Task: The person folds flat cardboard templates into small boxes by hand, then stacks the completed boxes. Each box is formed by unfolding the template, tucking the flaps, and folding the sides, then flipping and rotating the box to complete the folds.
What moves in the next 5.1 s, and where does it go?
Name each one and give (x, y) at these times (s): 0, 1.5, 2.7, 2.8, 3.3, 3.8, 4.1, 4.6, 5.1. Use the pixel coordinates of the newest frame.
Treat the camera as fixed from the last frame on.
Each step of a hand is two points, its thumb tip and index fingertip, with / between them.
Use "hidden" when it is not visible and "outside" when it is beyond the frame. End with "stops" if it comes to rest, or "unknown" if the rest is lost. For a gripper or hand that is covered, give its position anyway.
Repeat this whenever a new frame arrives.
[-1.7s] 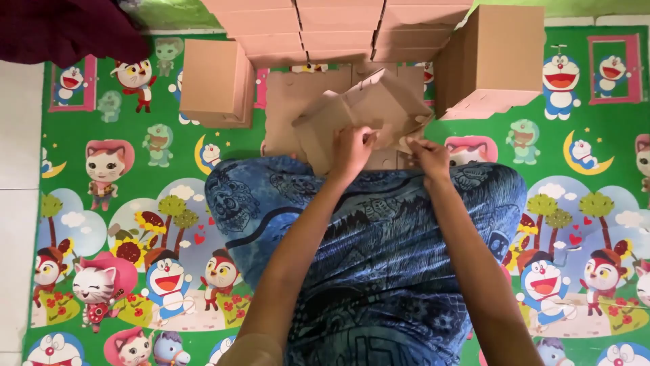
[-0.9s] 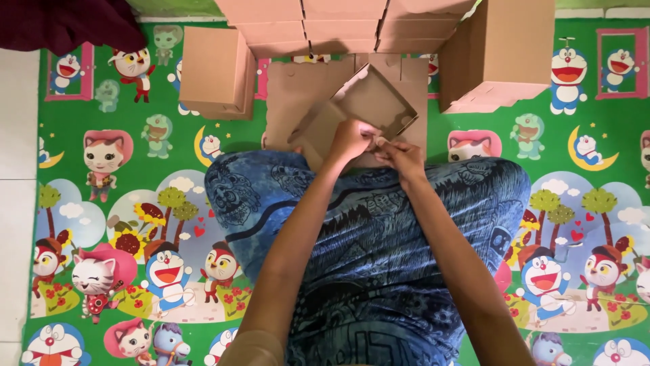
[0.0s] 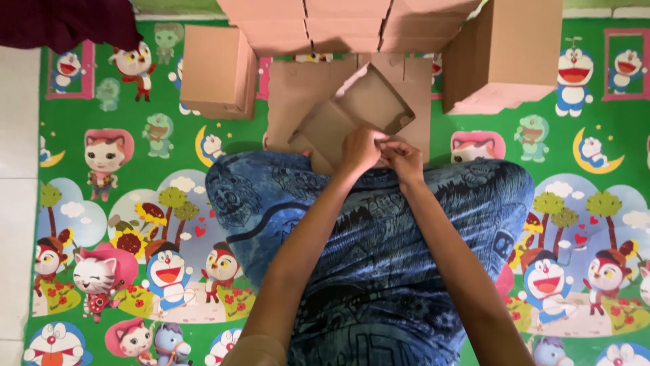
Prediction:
small brown cardboard box with lid: (353, 117) (363, 127) (356, 135) (353, 135) (348, 139) (350, 143) (357, 146) (350, 145) (354, 141)
left hand: (377, 144)/(386, 138) (343, 183)/(329, 170) (361, 196)/(359, 190) (363, 197)/(359, 190) (363, 197)/(356, 182) (371, 198)/(368, 186) (369, 204)/(368, 206) (362, 197)/(360, 203) (348, 194)/(348, 193)
right hand: (383, 148)/(384, 146) (349, 176)/(365, 178) (368, 193)/(369, 191) (368, 193)/(370, 190) (368, 191)/(366, 189) (365, 199)/(368, 194) (366, 200)/(370, 198) (417, 155)/(434, 146) (405, 153)/(427, 144)

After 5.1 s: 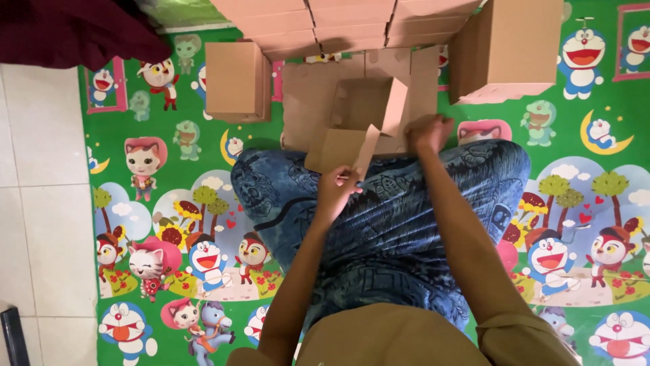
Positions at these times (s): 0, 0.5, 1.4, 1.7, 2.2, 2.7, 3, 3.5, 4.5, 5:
small brown cardboard box with lid: (360, 124) (362, 129) (362, 129) (362, 130) (361, 130) (362, 131) (362, 132) (361, 131) (359, 111) (365, 152)
left hand: (357, 175)/(358, 173) (349, 174)/(349, 177) (348, 173)/(348, 176) (349, 174)/(349, 177) (348, 176)/(348, 178) (349, 179)/(350, 180) (349, 179)/(349, 180) (349, 179)/(349, 180) (326, 162)/(328, 161) (336, 150)/(340, 157)
right hand: (413, 129)/(434, 118) (405, 123)/(416, 101) (399, 127)/(407, 115) (400, 128)/(406, 114) (399, 128)/(406, 117) (396, 125)/(409, 115) (396, 127)/(410, 116) (396, 126)/(408, 116) (396, 135)/(415, 101) (415, 169)/(418, 141)

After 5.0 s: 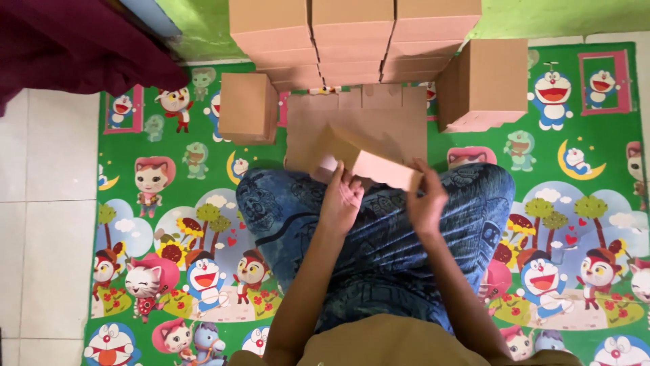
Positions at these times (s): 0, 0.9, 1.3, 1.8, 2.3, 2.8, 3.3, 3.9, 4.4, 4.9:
small brown cardboard box with lid: (366, 166) (353, 162) (359, 158) (367, 156) (365, 161) (372, 137) (402, 119) (390, 128) (386, 128) (397, 116)
left hand: (340, 163)/(343, 169) (376, 179)/(374, 172) (379, 181)/(377, 174) (382, 186)/(377, 181) (379, 186)/(369, 178) (378, 161)/(366, 140) (374, 128)/(360, 121) (366, 165)/(361, 149) (380, 122)/(362, 114) (370, 112)/(363, 99)
right hand: (411, 184)/(414, 157) (397, 179)/(396, 176) (393, 175)/(394, 173) (385, 182)/(387, 182) (375, 192)/(391, 186) (392, 140)/(412, 124) (426, 132)/(424, 132) (416, 166)/(415, 149) (407, 114)/(411, 103) (429, 105)/(436, 82)

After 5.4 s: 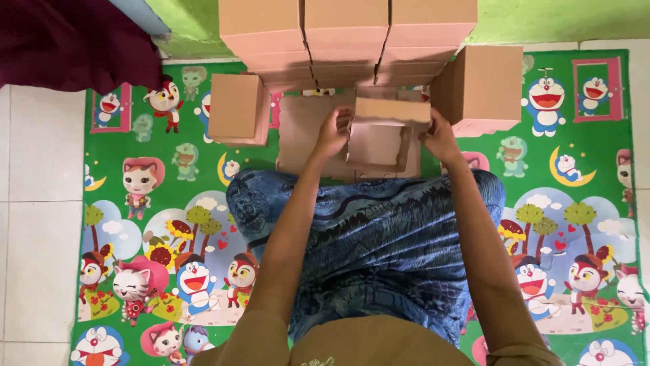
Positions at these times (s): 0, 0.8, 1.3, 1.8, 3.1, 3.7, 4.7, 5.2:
small brown cardboard box with lid: (386, 130) (380, 143) (377, 149) (379, 134) (360, 153) (221, 97) (217, 82) (217, 82)
left hand: (349, 133)/(352, 105) (352, 135)/(352, 112) (342, 153)/(334, 127) (344, 121)/(347, 115) (345, 154)/(337, 157) (218, 115)/(188, 120) (228, 134)/(189, 138) (319, 158)/(275, 149)
right hand: (424, 139)/(419, 109) (418, 150)/(416, 125) (411, 164)/(406, 138) (413, 132)/(416, 114) (402, 168)/(402, 153) (405, 179)/(404, 166) (415, 150)/(431, 143) (407, 160)/(409, 159)

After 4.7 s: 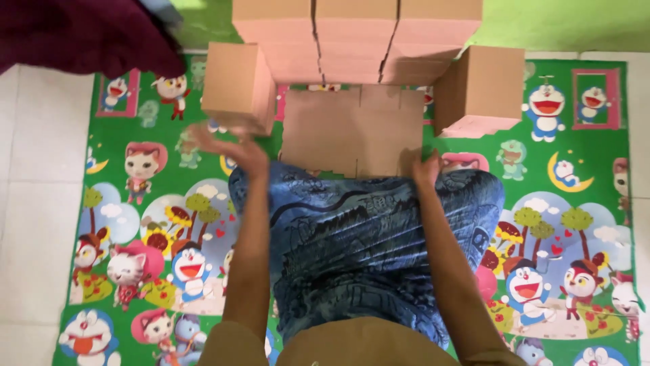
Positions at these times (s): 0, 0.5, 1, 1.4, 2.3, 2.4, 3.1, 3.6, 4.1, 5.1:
flat cardboard box template: (352, 131) (351, 138) (337, 136) (335, 140) (331, 128) (323, 123) (319, 126) (327, 133) (323, 126) (334, 120)
left hand: (236, 124)/(197, 126) (322, 157)/(279, 147) (308, 161)/(280, 149) (331, 179)/(284, 159) (336, 168)/(281, 144) (336, 163)/(282, 144) (324, 157)/(286, 149) (329, 161)/(292, 153) (326, 155)/(288, 147) (323, 143)/(305, 141)
right hand: (417, 154)/(433, 148) (409, 163)/(411, 162) (373, 167)/(375, 147) (375, 120)/(374, 99) (373, 151)/(386, 125) (350, 149)/(355, 143) (328, 156)/(333, 140) (348, 120)/(341, 92) (350, 160)/(333, 140) (348, 191)/(339, 178)

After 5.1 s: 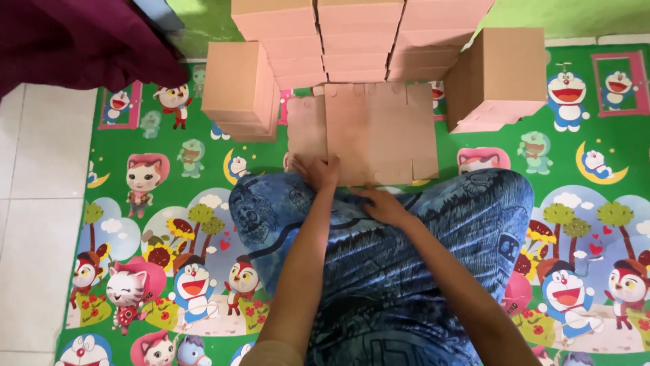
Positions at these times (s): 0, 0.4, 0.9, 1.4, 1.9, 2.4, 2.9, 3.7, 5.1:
flat cardboard box template: (350, 134) (336, 140) (348, 147) (352, 151) (350, 152) (352, 152) (346, 155) (344, 159) (342, 154)
left hand: (335, 157)/(317, 155) (359, 165)/(353, 159) (299, 161)/(274, 158) (336, 186)/(321, 165) (313, 154)/(310, 127) (311, 139)/(313, 130) (316, 186)/(314, 182) (301, 171)/(303, 174) (376, 176)/(360, 151)
right hand: (367, 207)/(356, 194) (394, 191)/(386, 171) (401, 180)/(397, 154) (402, 189)/(397, 147) (398, 193)/(394, 144) (399, 194)/(394, 139) (398, 170)/(389, 139) (399, 198)/(390, 144) (395, 194)/(373, 147)

